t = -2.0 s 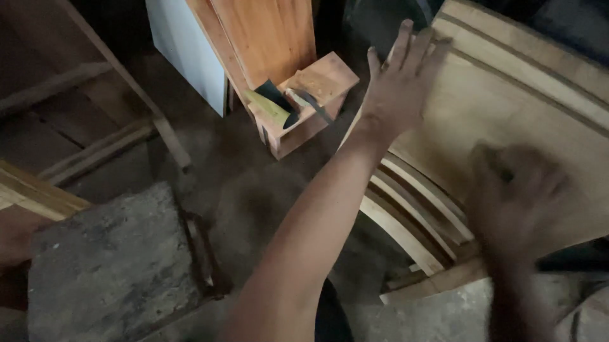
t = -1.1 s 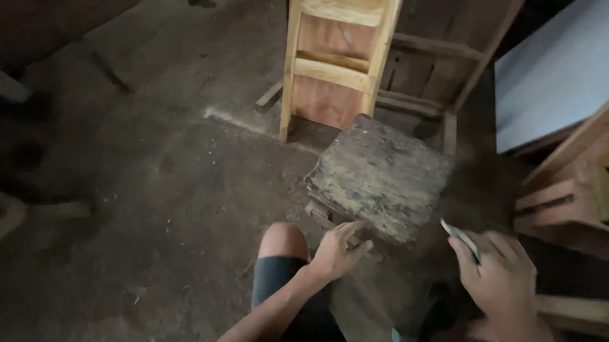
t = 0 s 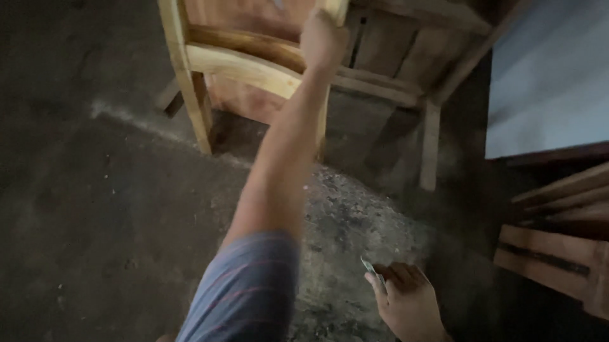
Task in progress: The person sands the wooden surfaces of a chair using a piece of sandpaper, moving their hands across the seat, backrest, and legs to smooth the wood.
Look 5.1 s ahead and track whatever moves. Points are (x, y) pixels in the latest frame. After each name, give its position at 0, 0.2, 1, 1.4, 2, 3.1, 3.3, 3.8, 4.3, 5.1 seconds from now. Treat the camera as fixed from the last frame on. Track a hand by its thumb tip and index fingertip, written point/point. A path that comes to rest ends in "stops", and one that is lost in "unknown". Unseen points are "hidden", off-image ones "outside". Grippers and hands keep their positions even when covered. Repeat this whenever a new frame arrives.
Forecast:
light wooden chair back frame: (249, 66) (229, 71) (14, 113) outside (129, 216) (258, 233) (240, 281) outside outside (277, 261)
worn gray piece of sandpaper: (373, 272) (370, 268) (367, 272) (353, 269) (403, 261) (496, 335) (458, 326) outside outside outside
left hand: (339, 28)/(329, 20) (319, 37)/(306, 33) outside unknown
right hand: (370, 278)/(379, 276) (368, 275)/(376, 269) (365, 280)/(369, 269) (353, 277)/(358, 264) (418, 260)/(405, 245) outside/(494, 320) (452, 336)/(454, 318) outside outside outside

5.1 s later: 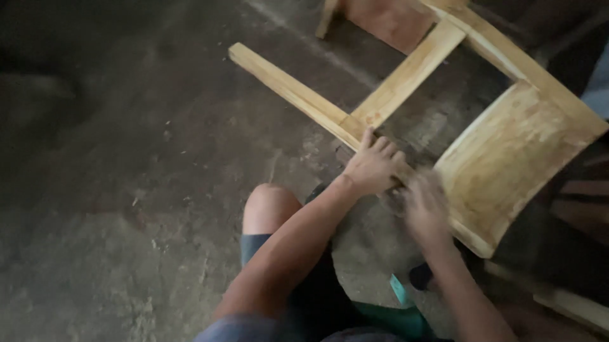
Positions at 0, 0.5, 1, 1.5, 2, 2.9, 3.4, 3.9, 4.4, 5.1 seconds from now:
light wooden chair back frame: (411, 78) (413, 106) (401, 103) (397, 96) (404, 90) (406, 77) (394, 66) (484, 33) outside (512, 2)
worn gray piece of sandpaper: (411, 185) (413, 196) (440, 171) (454, 164) (425, 194) (475, 181) (493, 194) (455, 170) (466, 130) (399, 88)
left hand: (397, 181)/(397, 160) (391, 195)/(396, 168) (401, 213)/(405, 183) (401, 207)/(406, 192) (407, 215)/(404, 193) (372, 139)/(367, 153) (369, 126)/(363, 127) (435, 64)/(435, 28) (391, 62)/(390, 33) (428, 37)/outside
right hand: (408, 190)/(411, 176) (401, 210)/(414, 192) (429, 180)/(434, 165) (438, 170)/(450, 152) (430, 197)/(430, 178) (466, 184)/(474, 170) (488, 192)/(484, 197) (451, 178)/(455, 161) (455, 140)/(466, 119) (386, 117)/(382, 99)

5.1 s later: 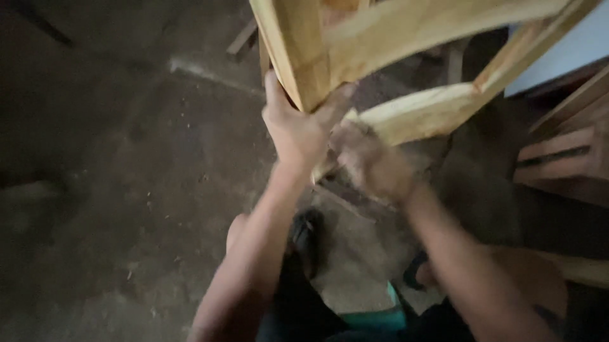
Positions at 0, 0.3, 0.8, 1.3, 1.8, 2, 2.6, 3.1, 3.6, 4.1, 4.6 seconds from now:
light wooden chair back frame: (409, 38) (400, 42) (398, 42) (398, 38) (416, 31) (428, 23) (418, 32) (407, 41) (401, 43) (406, 32) (394, 39)
worn gray piece of sandpaper: (350, 123) (357, 119) (362, 117) (367, 107) (481, 84) (459, 97) (467, 98) (353, 123) (345, 142) (346, 144) (408, 131)
left hand: (347, 89)/(301, 66) (348, 87)/(303, 63) (349, 89)/(303, 62) (337, 83)/(297, 58) (335, 81)/(297, 49) (340, 82)/(302, 47) (335, 90)/(298, 51) (343, 86)/(308, 58) (342, 84)/(307, 63) (346, 81)/(309, 59) (336, 79)/(299, 57)
right hand: (348, 152)/(339, 137) (359, 147)/(349, 125) (353, 147)/(346, 132) (354, 128)/(361, 99) (470, 97)/(485, 80) (455, 105)/(462, 95) (456, 107)/(458, 105) (351, 142)/(350, 119) (328, 173)/(334, 136) (337, 177)/(336, 137) (396, 149)/(388, 134)

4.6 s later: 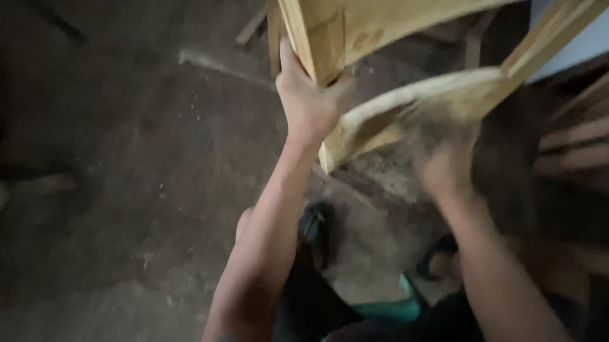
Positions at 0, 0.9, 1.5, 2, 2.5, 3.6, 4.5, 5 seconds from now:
light wooden chair back frame: (409, 19) outside outside (322, 23) (338, 87) (370, 112) (342, 125) (350, 123)
worn gray piece of sandpaper: (419, 119) (469, 86) (484, 148) (461, 160) (454, 184) (416, 207) (432, 222) (460, 209)
left hand: (347, 61)/(309, 37) (363, 49)/(329, 24) (364, 70)/(350, 49) (295, 110)/(290, 106) (331, 147)/(330, 148) (352, 146)/(345, 139) (292, 332)/(290, 336) (269, 286)/(263, 289)
right hand: (406, 138)/(398, 122) (463, 83)/(481, 67) (485, 152)/(478, 152) (460, 163)/(461, 173) (448, 185)/(470, 181) (418, 221)/(407, 198) (430, 223)/(435, 216) (466, 235)/(464, 221)

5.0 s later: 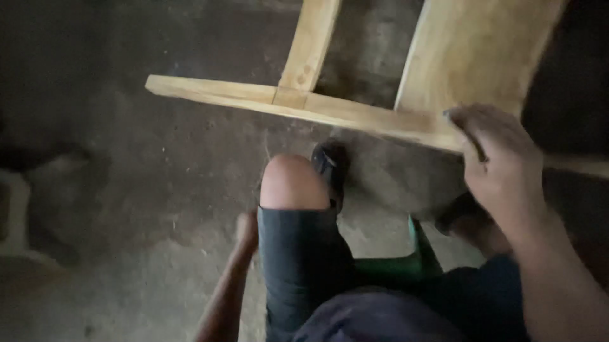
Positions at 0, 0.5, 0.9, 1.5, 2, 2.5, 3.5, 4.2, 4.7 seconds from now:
light wooden chair back frame: (319, 38) (289, 31) (282, 14) (280, 6) (283, 6) (281, 12) (286, 6) (290, 10) (286, 13)
worn gray piece of sandpaper: (457, 122) (414, 132) (327, 60) (331, 74) (312, 90) (319, 63) (323, 76) (328, 57) (336, 49)
left hand: (272, 235)/(266, 239) (291, 57)/(285, 75) (290, 57)/(302, 73) (292, 62)/(290, 82) (288, 58)/(286, 77) (284, 58)/(286, 74) (289, 57)/(277, 62) (292, 57)/(280, 68) (288, 55)/(279, 70)
right hand: (465, 151)/(462, 135) (416, 143)/(410, 126) (330, 72)/(325, 63) (349, 74)/(330, 71) (324, 112)/(317, 111) (337, 66)/(318, 69) (334, 90)/(327, 86) (322, 73)/(325, 71) (340, 64)/(330, 65)

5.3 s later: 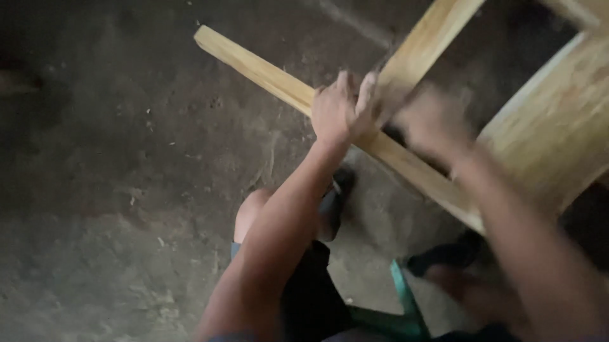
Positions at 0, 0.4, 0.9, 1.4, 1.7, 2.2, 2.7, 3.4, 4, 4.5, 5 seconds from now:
light wooden chair back frame: (433, 43) (434, 40) (436, 36) (438, 41) (435, 49) (438, 53) (402, 113) stops
worn gray piece of sandpaper: (398, 103) (415, 83) (398, 93) (414, 77) (430, 57) outside outside (446, 239) (432, 249) (460, 260) (422, 256)
left hand: (375, 86)/(358, 83) (374, 80)/(354, 92) (375, 82)/(356, 94) (379, 92)/(357, 105) (378, 88)/(356, 103) (392, 90)/(372, 77) (498, 306)/(495, 255) (422, 241)/(421, 222) (411, 225)/(410, 229) (406, 215)/(413, 211) (412, 230)/(407, 224)
right hand: (411, 116)/(394, 113) (416, 103)/(412, 100) (408, 100)/(406, 100) (425, 38)/(423, 34) (421, 65)/(417, 59) outside outside (448, 254)/(451, 252) (447, 250)/(469, 256) (506, 272)/(509, 275) (433, 255)/(427, 241)

